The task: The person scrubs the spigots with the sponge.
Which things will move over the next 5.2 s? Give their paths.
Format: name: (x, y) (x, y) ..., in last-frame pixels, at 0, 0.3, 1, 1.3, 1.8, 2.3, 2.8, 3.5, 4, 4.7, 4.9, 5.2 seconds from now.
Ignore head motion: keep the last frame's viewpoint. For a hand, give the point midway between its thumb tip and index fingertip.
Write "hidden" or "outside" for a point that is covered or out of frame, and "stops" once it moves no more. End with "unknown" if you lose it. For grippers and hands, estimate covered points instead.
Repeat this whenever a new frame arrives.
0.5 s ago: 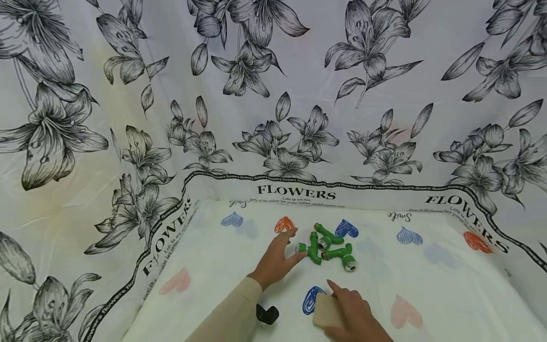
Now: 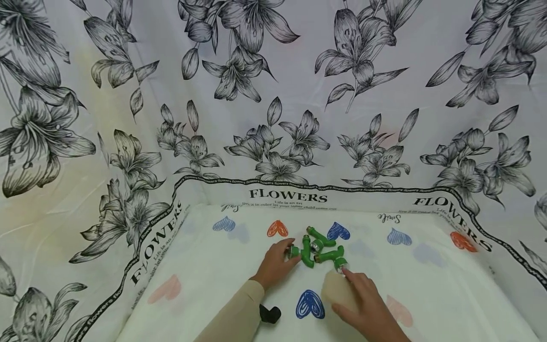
beige sponge: (338, 292) (351, 276) (359, 270) (348, 268) (336, 268) (346, 262) (344, 264) (333, 274) (337, 272) (345, 266) (338, 271) (334, 277)
green spigot: (304, 254) (304, 253) (306, 244) (317, 248) (319, 251) (325, 267) (324, 266) (316, 255) (319, 257) (325, 267) (321, 263) (317, 258)
left hand: (292, 250) (291, 254) (293, 240) (304, 244) (314, 253) (319, 262) (318, 261) (313, 254) (316, 258) (318, 262) (318, 261) (314, 258)
right hand: (329, 287) (342, 272) (351, 255) (339, 255) (326, 262) (337, 256) (334, 258) (321, 270) (326, 266) (336, 260) (329, 264) (321, 271)

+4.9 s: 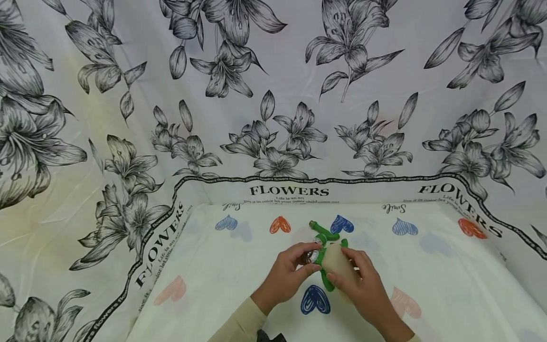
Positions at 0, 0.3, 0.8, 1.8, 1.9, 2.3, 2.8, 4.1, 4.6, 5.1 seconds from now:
beige sponge: (338, 266) (334, 273) (337, 271) (344, 265) (339, 268) (334, 275) (346, 272) (346, 269) (340, 278) (344, 272)
left hand: (317, 257) (313, 254) (316, 255) (318, 260) (316, 258) (312, 255) (305, 252) stops
right hand: (329, 260) (321, 267) (324, 266) (331, 261) (328, 264) (321, 271) (334, 265) (337, 262) (330, 270) (334, 264)

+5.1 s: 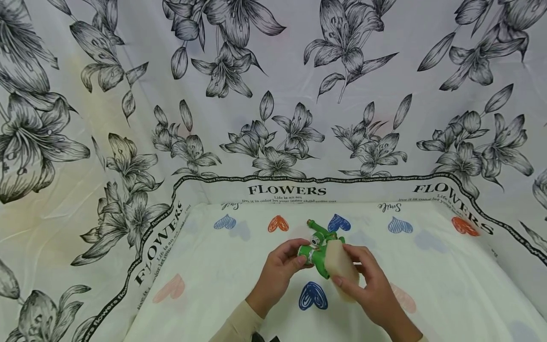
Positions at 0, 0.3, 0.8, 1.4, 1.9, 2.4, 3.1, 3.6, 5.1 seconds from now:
left hand: (303, 251) (304, 252) (304, 253) (303, 251) (302, 252) (305, 255) (302, 253) (309, 261) (320, 276)
right hand: (332, 259) (334, 256) (335, 258) (327, 270) (329, 266) (335, 258) (329, 266) (331, 263) (336, 256)

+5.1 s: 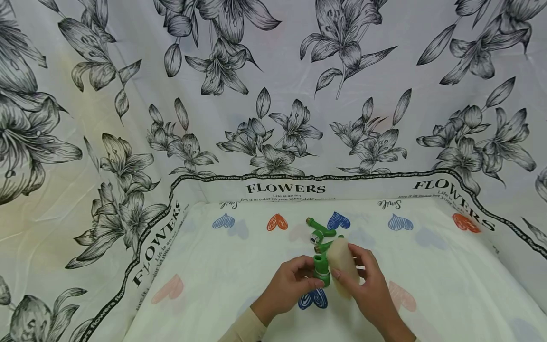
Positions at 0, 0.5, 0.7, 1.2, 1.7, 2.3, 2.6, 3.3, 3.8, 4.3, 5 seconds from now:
beige sponge: (343, 263) (329, 272) (329, 272) (339, 266) (347, 263) (330, 273) (331, 273) (344, 263) (336, 270) (327, 279) (337, 275)
green spigot: (322, 267) (313, 257) (313, 257) (320, 268) (324, 267) (313, 258) (314, 258) (321, 267) (316, 260) (312, 254) (317, 256)
left hand: (319, 276) (313, 273) (314, 273) (318, 279) (321, 281) (315, 271) (316, 272) (320, 277) (318, 273) (311, 263) (316, 270)
right hand: (334, 256) (319, 267) (320, 266) (330, 261) (338, 255) (321, 266) (323, 266) (335, 258) (328, 265) (317, 273) (328, 264)

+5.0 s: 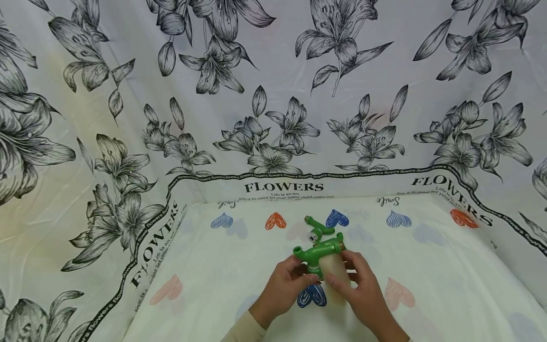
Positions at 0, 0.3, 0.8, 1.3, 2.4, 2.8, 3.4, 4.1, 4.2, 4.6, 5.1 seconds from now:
beige sponge: (335, 274) (336, 274) (327, 277) (330, 276) (327, 280) (330, 276) (333, 273) (327, 276) (329, 273) (330, 274) (324, 278)
green spigot: (315, 255) (315, 255) (312, 251) (313, 252) (312, 250) (315, 252) (317, 255) (308, 253) (309, 253) (310, 254) (303, 248)
left hand: (314, 268) (312, 266) (307, 260) (311, 262) (307, 262) (311, 265) (312, 264) (309, 262) (310, 263) (312, 263) (298, 251)
right hand: (326, 262) (327, 261) (318, 270) (320, 266) (317, 269) (320, 264) (323, 264) (318, 268) (321, 265) (321, 264) (315, 269)

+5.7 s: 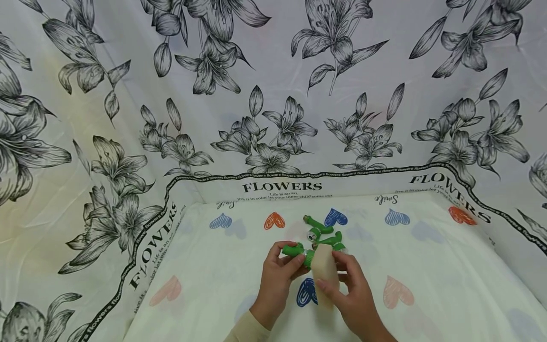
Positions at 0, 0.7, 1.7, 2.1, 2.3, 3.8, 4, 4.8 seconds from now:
beige sponge: (325, 272) (332, 266) (325, 269) (330, 266) (329, 267) (323, 267) (331, 265) (350, 259)
green spigot: (299, 253) (305, 255) (300, 252) (301, 253) (302, 254) (274, 237) (245, 223) (203, 242)
left hand: (295, 250) (297, 252) (294, 251) (295, 253) (295, 253) (270, 231) (243, 220) (197, 242)
right hand: (318, 264) (326, 256) (318, 260) (323, 255) (322, 257) (316, 258) (324, 257) (345, 251)

